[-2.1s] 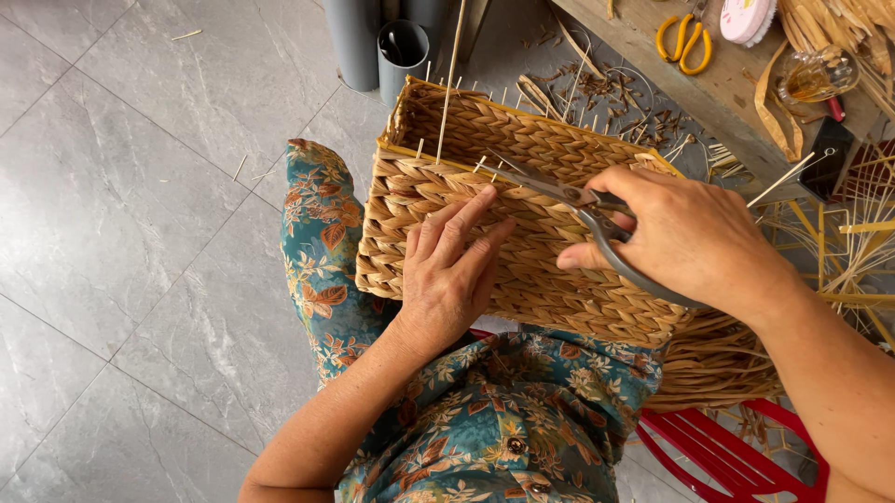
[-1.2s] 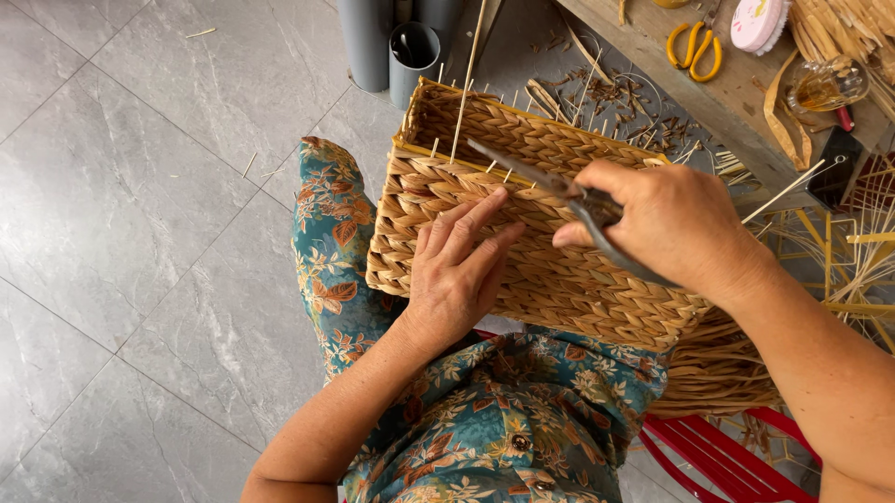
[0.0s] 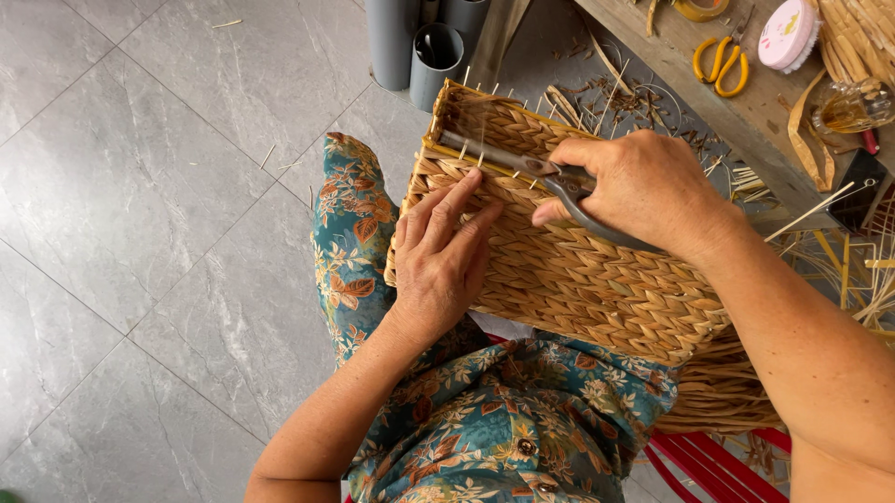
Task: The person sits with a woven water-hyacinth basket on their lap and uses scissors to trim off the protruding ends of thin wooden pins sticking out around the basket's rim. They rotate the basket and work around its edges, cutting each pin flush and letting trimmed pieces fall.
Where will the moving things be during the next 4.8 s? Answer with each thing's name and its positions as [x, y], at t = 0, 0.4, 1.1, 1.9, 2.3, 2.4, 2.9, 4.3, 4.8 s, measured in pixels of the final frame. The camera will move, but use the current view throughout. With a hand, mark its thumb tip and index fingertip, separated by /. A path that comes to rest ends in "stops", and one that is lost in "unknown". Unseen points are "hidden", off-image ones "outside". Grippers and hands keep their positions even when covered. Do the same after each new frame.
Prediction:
woven water-hyacinth basket: [559, 235] [559, 232] [582, 227] [588, 232] [595, 234] [599, 235] [564, 230] stops
large grey metal scissors: [552, 179] [653, 161] [506, 254] [537, 286] [542, 297] [595, 328] [628, 322] [693, 320] [695, 336]
left hand: [482, 240]/[495, 202] [416, 174]/[424, 138] [482, 182]/[451, 169] [473, 185]/[475, 173] [483, 180]/[479, 161] [503, 176]/[495, 137] [631, 249]/[597, 238] stops
right hand: [529, 224]/[555, 169] [589, 192]/[617, 144] [496, 273]/[506, 225] [571, 287]/[549, 256] [573, 305]/[555, 270] [596, 306]/[601, 299] [640, 332]/[644, 296] [668, 327]/[714, 298] [715, 332]/[727, 313]

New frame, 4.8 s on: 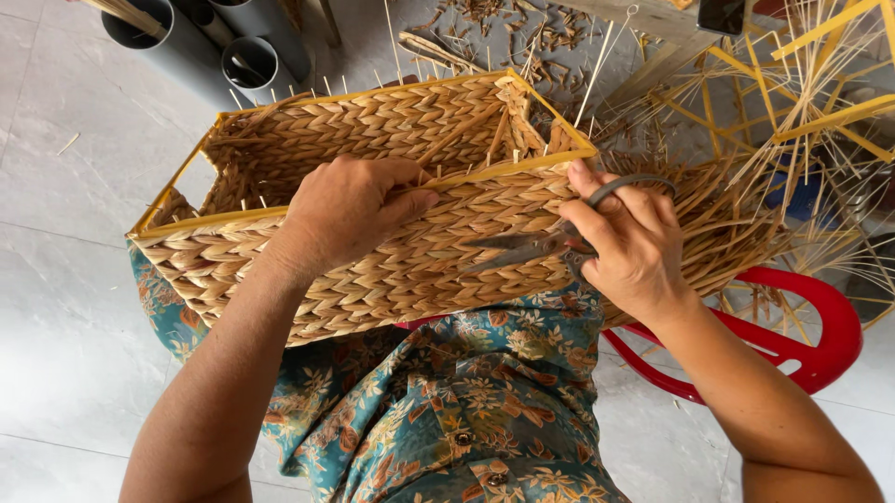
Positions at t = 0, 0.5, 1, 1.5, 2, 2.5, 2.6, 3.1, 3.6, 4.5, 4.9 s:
woven water-hyacinth basket: [375, 203] [370, 204] [377, 204] [375, 219] [380, 213] [386, 206] [389, 204] [436, 176] [401, 199] [369, 207] [421, 239]
large grey metal scissors: [562, 240] [553, 235] [622, 246] [630, 262] [570, 286] [565, 283] [566, 282] [628, 250] [617, 230] [612, 241] [684, 218]
left hand: [433, 199]/[419, 191] [434, 193]/[419, 194] [466, 149]/[441, 115] [509, 158]/[493, 120] [462, 276]/[461, 265] [477, 271]/[477, 253] [474, 269]/[474, 253] [440, 364]/[459, 334] [257, 308]/[182, 288] [595, 142]/[563, 138] [417, 118]/[410, 150]
right hand: [587, 224]/[573, 205] [578, 225]/[561, 204] [579, 263]/[600, 231] [595, 275]/[617, 238] [594, 296]/[576, 265] [588, 291]/[570, 268] [579, 287]/[571, 266] [595, 266]/[620, 243] [580, 248]/[600, 225] [569, 256]/[591, 231] [670, 233]/[665, 192]

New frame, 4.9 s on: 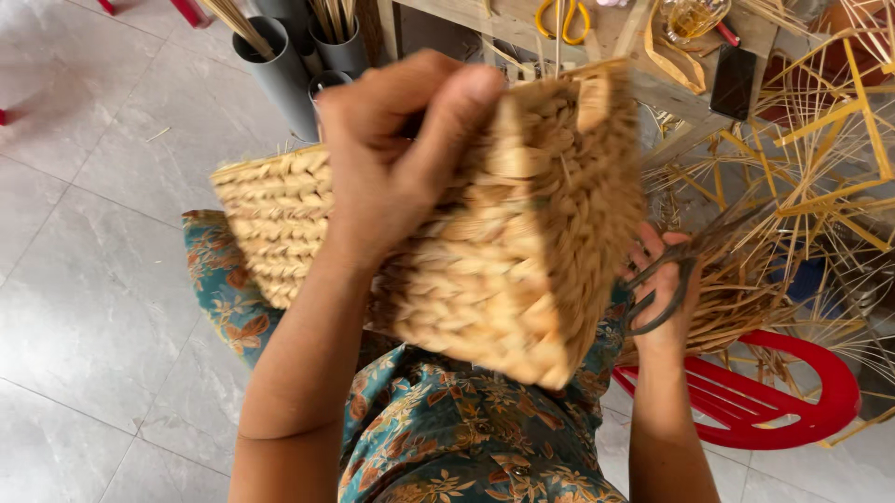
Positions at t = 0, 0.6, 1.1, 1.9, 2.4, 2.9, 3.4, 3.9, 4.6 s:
woven water-hyacinth basket: [454, 224] [476, 251] [491, 257] [477, 261] [435, 280] [438, 280] [413, 281] [405, 278] [406, 281]
large grey metal scissors: [685, 254] [634, 336] [668, 327] [687, 333] [666, 352] [661, 318] [550, 266] [514, 256] [506, 246]
short thin wooden pin: hidden [376, 268] [387, 262] [382, 126] [368, 116] [344, 97] [338, 151] [339, 171] [349, 161]
left hand: [486, 81]/[471, 118] [270, 150]/[320, 188] [361, 195]/[349, 180] [358, 188]/[339, 191] [353, 176]/[325, 167] [336, 162]/[310, 153] [324, 192]/[301, 181] [326, 204]/[299, 197] [331, 201]/[299, 195]
right hand: [671, 264]/[670, 233] [601, 369]/[610, 316] [628, 352]/[654, 300] [640, 356]/[667, 300] [616, 384]/[646, 289] [624, 361]/[654, 272] [548, 320]/[552, 234] [508, 311]/[507, 221] [515, 297]/[508, 215]

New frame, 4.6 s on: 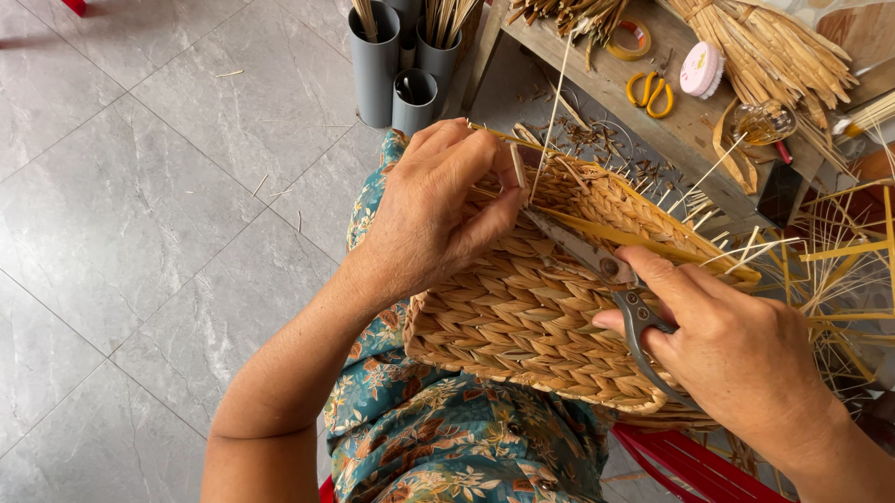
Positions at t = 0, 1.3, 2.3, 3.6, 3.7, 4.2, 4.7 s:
large grey metal scissors: [620, 279] [628, 276] [651, 240] [610, 227] [610, 226] [594, 216] [646, 214]
short thin wooden pin: [517, 166] [514, 144] [403, 244] [476, 295] [477, 297] [477, 298] hidden
left hand: [515, 196]/[500, 183] [520, 187]/[505, 181] [422, 227]/[440, 222] [451, 272]/[467, 255] [451, 275]/[467, 256] [448, 276]/[466, 257] [410, 249]/[435, 243]
right hand: [613, 326]/[634, 253] [606, 330]/[636, 256] [630, 318]/[678, 233] [599, 301]/[622, 222] [596, 292]/[627, 225] [586, 288]/[607, 213] [603, 259]/[626, 200]

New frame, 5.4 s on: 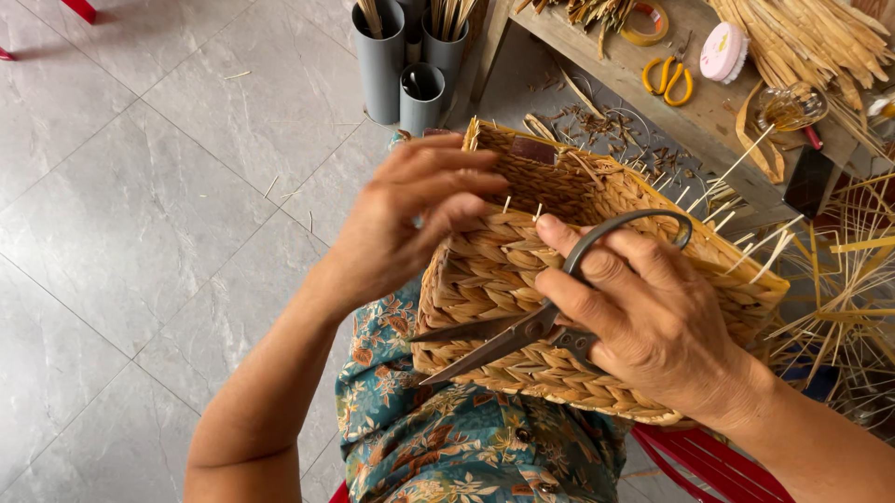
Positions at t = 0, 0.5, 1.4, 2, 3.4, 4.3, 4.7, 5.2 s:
woven water-hyacinth basket: [585, 279] [583, 270] [582, 274] [584, 266] [576, 287] [596, 288] [573, 280] [566, 280]
large grey metal scissors: [552, 314] [535, 333] [517, 314] [543, 351] [779, 306] [769, 381] [688, 366] [670, 355]
left hand: [478, 209]/[491, 188] [506, 241]/[477, 231] [493, 232]/[494, 220] [528, 234]/[535, 205] [746, 263]/[740, 251] [662, 194]/[679, 145] [691, 278]/[669, 266] [689, 284]/[650, 266]
right hand: [567, 303]/[547, 276] [553, 317]/[532, 291] [539, 298]/[518, 272] [577, 342]/[547, 306] [742, 366]/[776, 286] [729, 359]/[778, 337] [733, 355]/[703, 332] [724, 360]/[689, 323]

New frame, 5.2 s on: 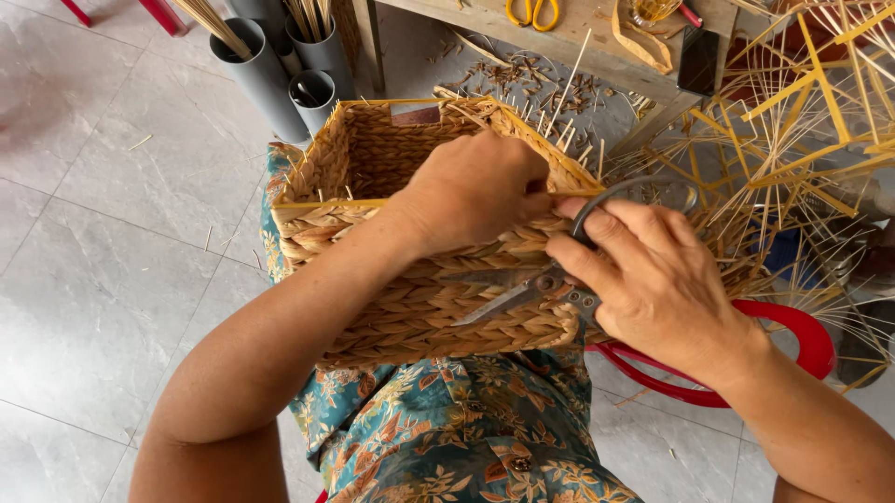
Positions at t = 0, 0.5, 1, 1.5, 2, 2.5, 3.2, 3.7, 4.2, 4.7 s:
woven water-hyacinth basket: [436, 240] [435, 238] [447, 236] [437, 232] [453, 222] [391, 233] [412, 201] [416, 207] [406, 194] [424, 206]
large grey metal scissors: [559, 279] [656, 269] [601, 309] [582, 350] hidden hidden [625, 214] [601, 224] stops
left hand: [557, 205]/[523, 198] [544, 198]/[546, 184] [487, 180]/[462, 184] [463, 191]/[439, 191] [465, 166]/[440, 156] [374, 137]/[340, 168] [203, 100]/[228, 150] [179, 144]/[186, 141] [429, 184]/[416, 176] unknown
right hand: [613, 267]/[563, 243] [599, 280]/[626, 256] [576, 301]/[582, 269] [570, 293]/[563, 275] [561, 294]/[562, 274] [554, 289]/[559, 273] [592, 220]/[612, 204] [572, 235]/[586, 216] stops

